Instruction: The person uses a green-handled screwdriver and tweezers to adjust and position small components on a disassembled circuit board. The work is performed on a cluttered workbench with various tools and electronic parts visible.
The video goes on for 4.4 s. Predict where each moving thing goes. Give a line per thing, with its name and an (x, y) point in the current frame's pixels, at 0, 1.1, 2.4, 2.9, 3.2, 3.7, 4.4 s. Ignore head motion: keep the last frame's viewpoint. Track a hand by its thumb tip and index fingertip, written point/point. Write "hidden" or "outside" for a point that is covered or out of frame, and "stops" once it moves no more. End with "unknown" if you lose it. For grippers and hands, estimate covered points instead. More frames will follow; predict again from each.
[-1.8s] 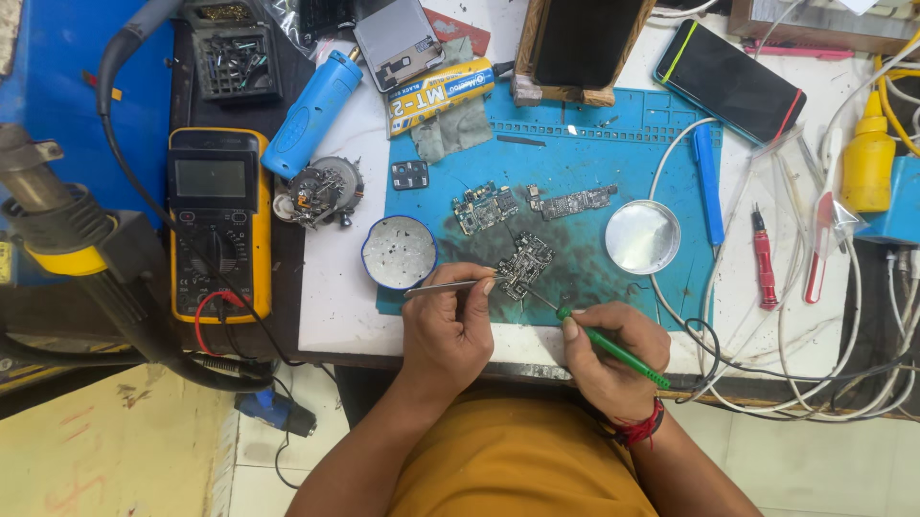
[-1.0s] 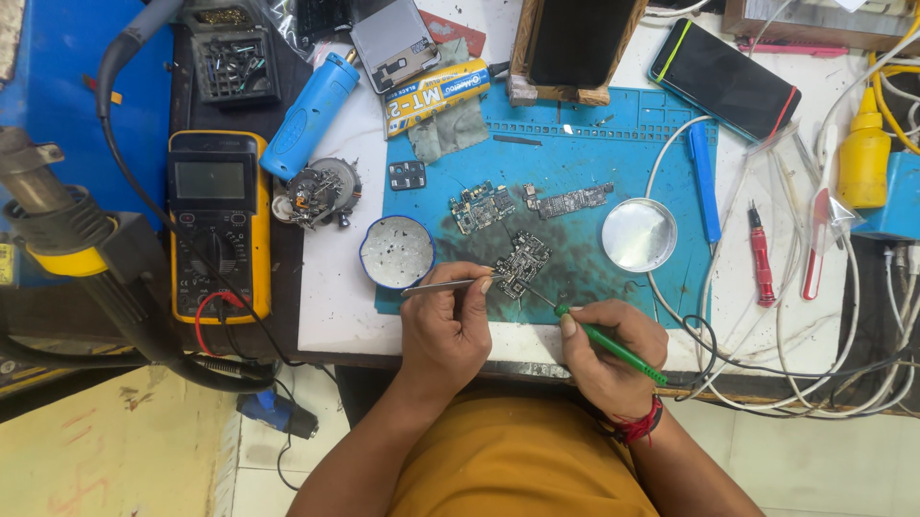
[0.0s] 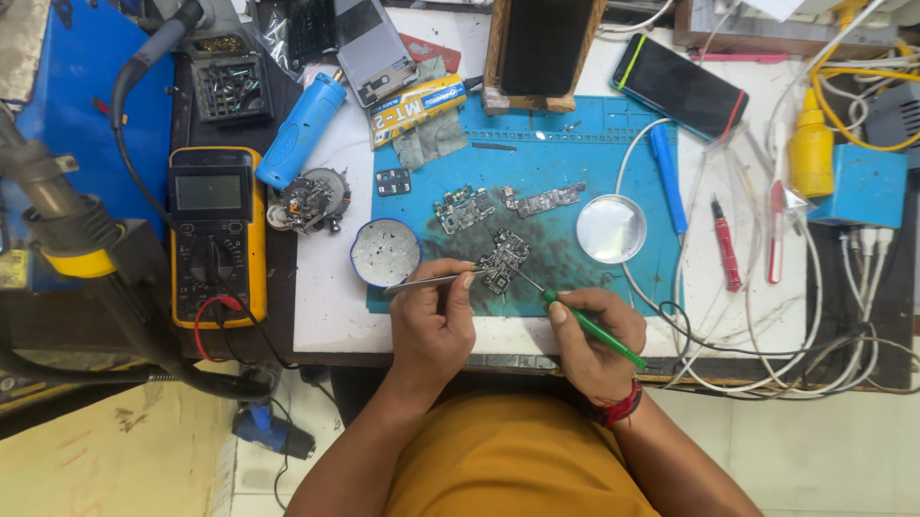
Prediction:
green-handled soldering tool: (586, 323) (408, 48) (663, 159) (664, 225) (661, 222) (681, 243) (582, 324)
yellow MT-2 glue tube: (417, 109) (395, 120) (416, 115) stops
gray phone body: (369, 52) (347, 39) (360, 50) stops
right hand: (561, 307)/(566, 298) (422, 56)/(390, 13) (655, 174)/(671, 136) (650, 203)/(656, 206) (646, 200)/(654, 201) (715, 239)/(691, 240) (562, 312)/(572, 303)

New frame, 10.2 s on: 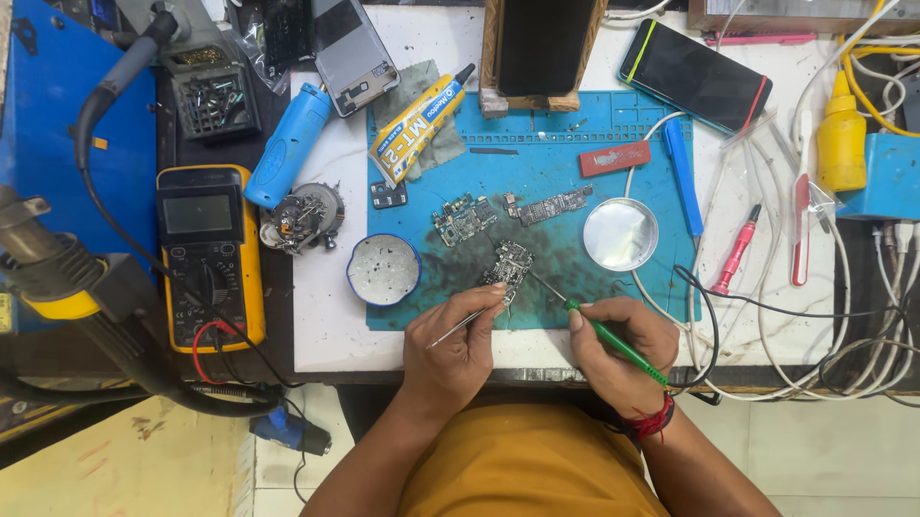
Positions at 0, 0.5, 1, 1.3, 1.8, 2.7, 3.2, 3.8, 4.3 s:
metal tweezers: (464, 322) (465, 322) (453, 296) (461, 299) stops
left hand: (497, 304)/(493, 297) (498, 303)/(493, 296) (493, 290)/(493, 278) stops

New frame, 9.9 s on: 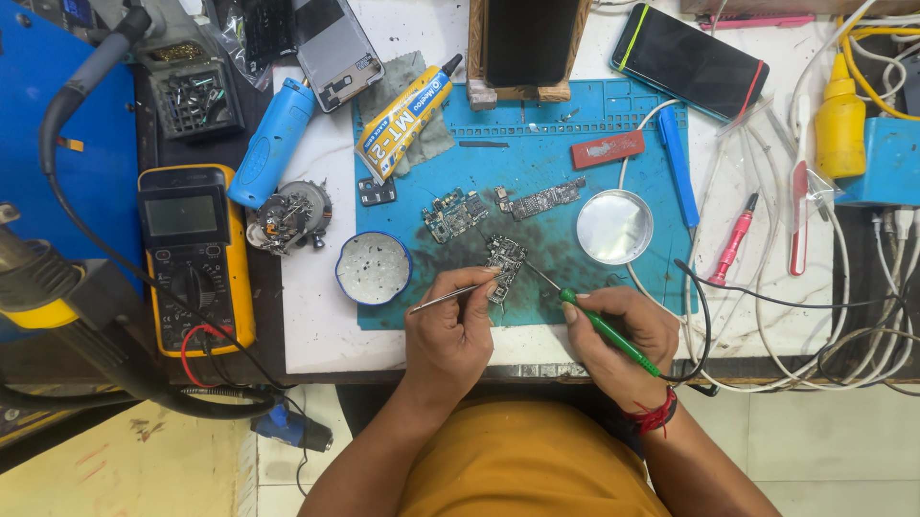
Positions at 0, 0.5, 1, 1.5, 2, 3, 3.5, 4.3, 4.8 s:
green-handled soldering tool: (597, 322) (598, 325) (595, 324) (595, 323) (590, 325) (545, 304) (531, 295) (588, 338) (582, 335)
metal tweezers: (451, 294) (453, 294) (453, 294) (453, 293) (453, 294) (408, 300) (400, 301) (438, 285) (439, 287)
small dark circuit board: (502, 269) (502, 269) (502, 269) (502, 269) (502, 269) (496, 274) (482, 272) (494, 271) (494, 271)
left hand: (489, 283)/(487, 274) (489, 283)/(486, 274) (489, 283)/(486, 274) (489, 282)/(487, 273) (489, 283)/(487, 274) (437, 292)/(432, 278) (430, 296)/(422, 281) (470, 279)/(468, 273) (471, 280)/(467, 273)
right hand: (574, 308)/(584, 299) (574, 312)/(583, 305) (572, 311)/(582, 302) (570, 311)/(580, 302) (564, 312)/(576, 305) (536, 316)/(518, 272) (504, 309)/(508, 266) (556, 321)/(568, 316) (552, 320)/(566, 315)

